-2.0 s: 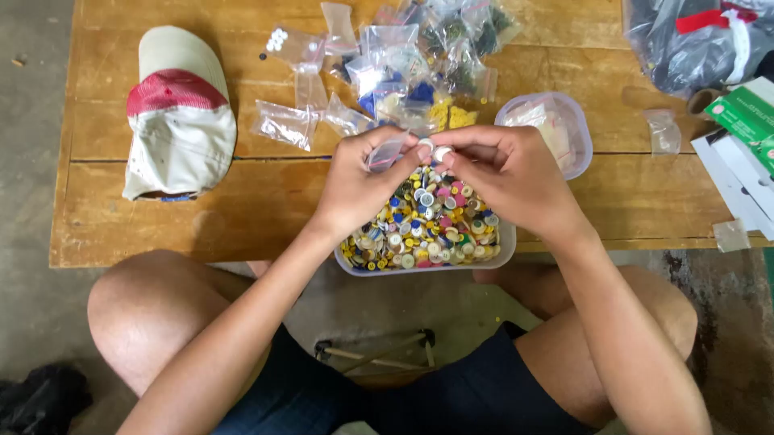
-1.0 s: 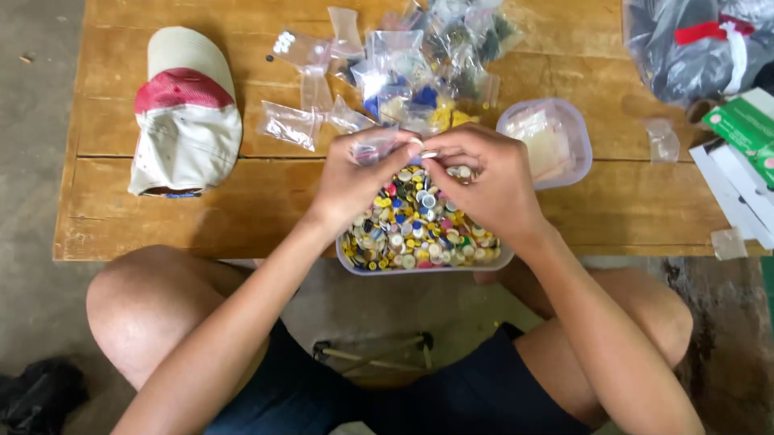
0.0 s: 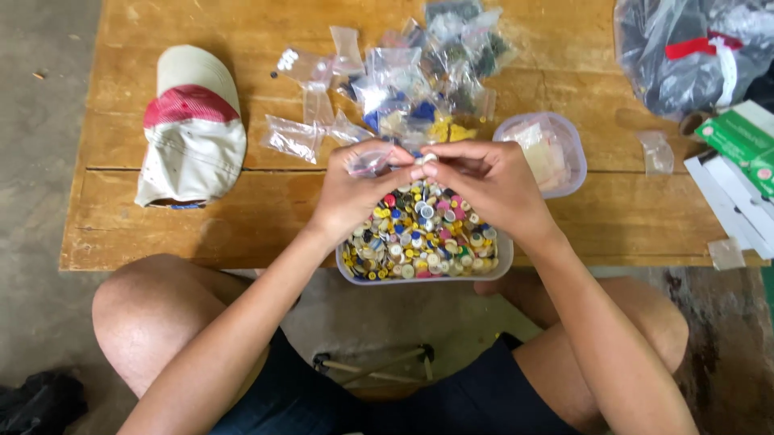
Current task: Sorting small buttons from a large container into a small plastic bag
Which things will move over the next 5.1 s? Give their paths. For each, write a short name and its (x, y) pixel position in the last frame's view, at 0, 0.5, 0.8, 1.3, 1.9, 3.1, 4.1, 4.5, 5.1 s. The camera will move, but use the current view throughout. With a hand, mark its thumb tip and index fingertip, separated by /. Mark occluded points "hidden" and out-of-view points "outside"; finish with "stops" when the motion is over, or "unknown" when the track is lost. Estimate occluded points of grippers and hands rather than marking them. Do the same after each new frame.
small clear zip bag: (370, 163) (380, 158) (381, 172) (391, 178) (393, 178) (386, 196) (403, 200) (378, 205) (403, 198)
white round button: (429, 158) (438, 137) (420, 164) hidden hidden hidden hidden hidden hidden
left hand: (422, 172)/(418, 157) (414, 166)/(411, 166) (407, 154)/(425, 199) (413, 152)/(430, 196) (414, 175)/(426, 195) (406, 198)/(393, 194) (417, 199)/(410, 197) (392, 218)/(395, 207) (406, 206)/(411, 192)
right hand: (428, 169)/(424, 152) (439, 156)/(435, 136) (428, 169)/(415, 155) (418, 188)/(401, 176) (398, 185)/(401, 179) (408, 218)/(409, 222) (434, 236)/(430, 227) (429, 210)/(427, 197) (429, 206)/(429, 196)

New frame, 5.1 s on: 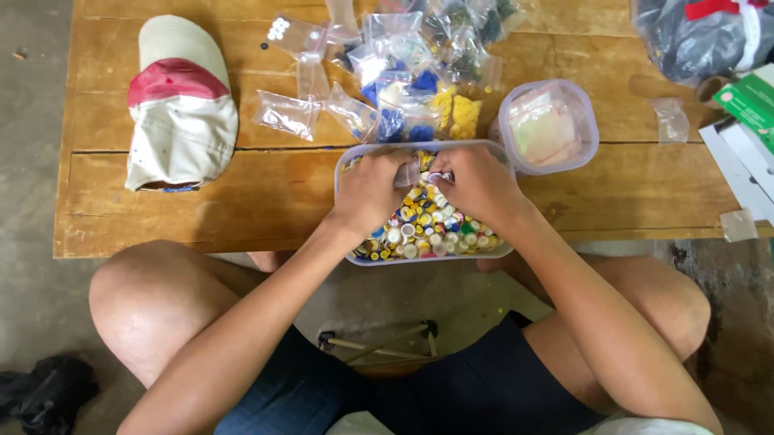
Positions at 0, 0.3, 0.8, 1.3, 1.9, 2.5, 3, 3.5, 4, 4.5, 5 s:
small clear zip bag: (406, 174) (419, 165) (388, 187) (405, 189) (397, 149) (377, 146) (395, 130) (369, 149) (395, 156) (414, 169) (418, 170)
small white buttons: hidden hidden hidden hidden (443, 156) (429, 150) (455, 137) (455, 138) (455, 139) hidden hidden
left hand: (410, 182)/(414, 167) (430, 174)/(434, 165) (398, 194)/(409, 193) (412, 196)/(417, 196) (426, 154)/(436, 145) (415, 150)/(420, 135) (454, 131)/(450, 121) (419, 157)/(415, 144) (424, 151)/(412, 160) (444, 175)/(424, 175) (441, 175)/(431, 161)
right hand: (434, 181)/(433, 171) (443, 175)/(437, 165) (444, 193)/(443, 180) (440, 198)/(444, 187) (450, 165)/(444, 150) (438, 155)/(431, 138) (458, 132)/(450, 130) (415, 144)/(413, 147) (459, 124)/(454, 139) (430, 148)/(429, 152) (426, 146)/(426, 142)

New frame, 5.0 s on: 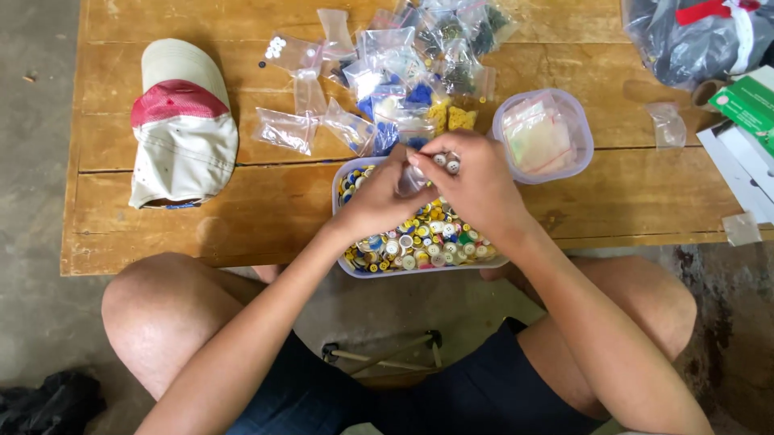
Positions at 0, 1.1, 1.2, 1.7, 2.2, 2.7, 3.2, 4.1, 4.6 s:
small clear zip bag: (411, 179) (407, 171) (408, 170) (403, 166) (395, 163) (415, 153) (396, 159) (388, 174) (385, 163)
left hand: (434, 184)/(424, 170) (437, 190)/(419, 158) (438, 193)/(419, 160) (430, 182)/(415, 155) (430, 185)/(413, 142) (406, 180)/(408, 162) (409, 161)/(417, 164) (401, 170)/(397, 166) (390, 162)/(395, 167)
right hand: (417, 156)/(418, 151) (437, 161)/(411, 139) (438, 159)/(409, 137) (425, 151)/(399, 142) (405, 163)/(401, 149) (444, 150)/(450, 131) (444, 141)/(439, 122) (434, 197)/(435, 193) (431, 191)/(416, 186)

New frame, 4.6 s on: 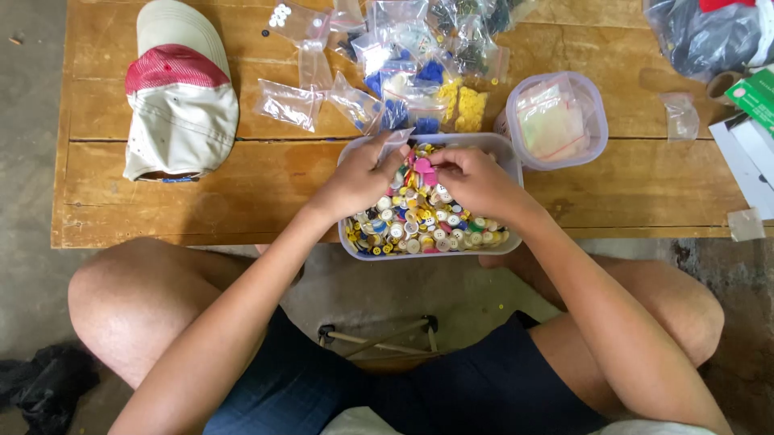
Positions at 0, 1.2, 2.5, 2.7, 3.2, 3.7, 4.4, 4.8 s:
small clear zip bag: (394, 144) (394, 157) (409, 173) (403, 160) (389, 141) stops
left hand: (400, 143)/(405, 148) (400, 183)/(402, 160) (405, 187)/(408, 173) (419, 170)/(426, 157) (409, 164)/(415, 151) (408, 164)/(414, 151) (405, 158)/(416, 147) (405, 158)/(412, 148)
right hand: (440, 175)/(425, 170) (440, 198)/(440, 184) (434, 179)/(430, 171) (433, 172)/(423, 160) (429, 171)/(418, 146) stops

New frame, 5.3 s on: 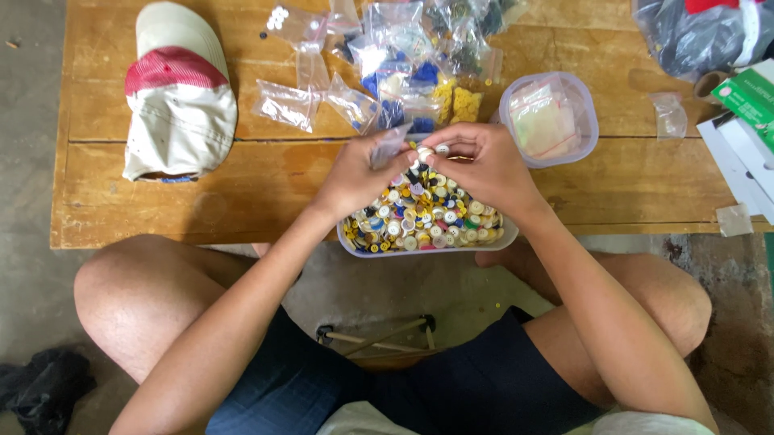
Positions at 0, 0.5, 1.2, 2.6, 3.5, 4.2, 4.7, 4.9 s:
small clear zip bag: (391, 144) (394, 158) (400, 163) (388, 146) (394, 168) (397, 162) (379, 140) (380, 145)
cream white button: (424, 153) (436, 139) hidden hidden hidden hidden hidden hidden
left hand: (414, 158)/(418, 148) (425, 144)/(431, 147) (433, 173)/(411, 170) (419, 154)/(390, 160) (406, 168)/(405, 166) (414, 165)/(402, 180) (399, 140)/(385, 162) (403, 143)/(401, 156)
right hand: (431, 162)/(423, 142) (441, 151)/(436, 128) (425, 160)/(403, 151) (450, 157)/(451, 138) (411, 190)/(422, 165) (440, 185)/(436, 173) (432, 161)/(422, 156) (435, 151)/(423, 150)

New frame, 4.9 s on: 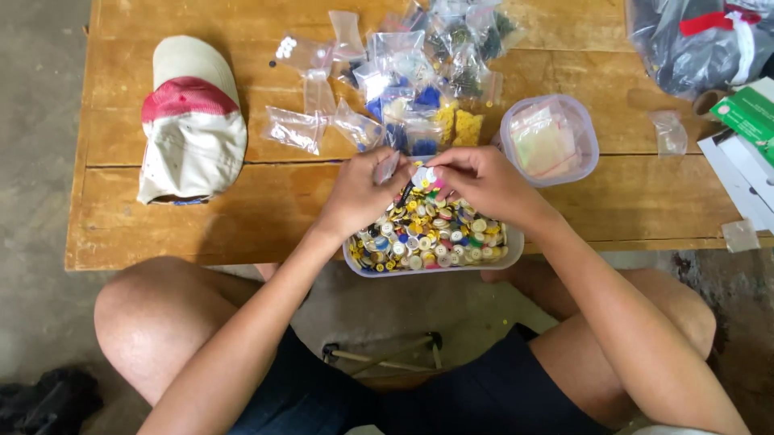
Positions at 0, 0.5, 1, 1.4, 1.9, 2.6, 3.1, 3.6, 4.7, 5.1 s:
small clear zip bag: (386, 167) (378, 165) (394, 182) (400, 180) (373, 182) (401, 196) (407, 185) (404, 188) (411, 213) (433, 207)
left hand: (408, 164)/(406, 177) (405, 168)/(411, 164) (413, 193)/(421, 183) (419, 187)/(422, 182) (392, 127)/(421, 145) (398, 209)/(401, 191) (426, 194)/(432, 177) (432, 194)/(427, 191) (419, 238)/(413, 222) (433, 222)/(438, 207)
right hand: (439, 173)/(428, 170) (434, 167)/(422, 158) (437, 183)/(429, 170) (450, 181)/(447, 165) (469, 198)/(475, 175) (440, 193)/(432, 182) (452, 177)/(435, 164) (449, 179)/(445, 156) (464, 241)/(468, 222) (458, 231)/(462, 223)

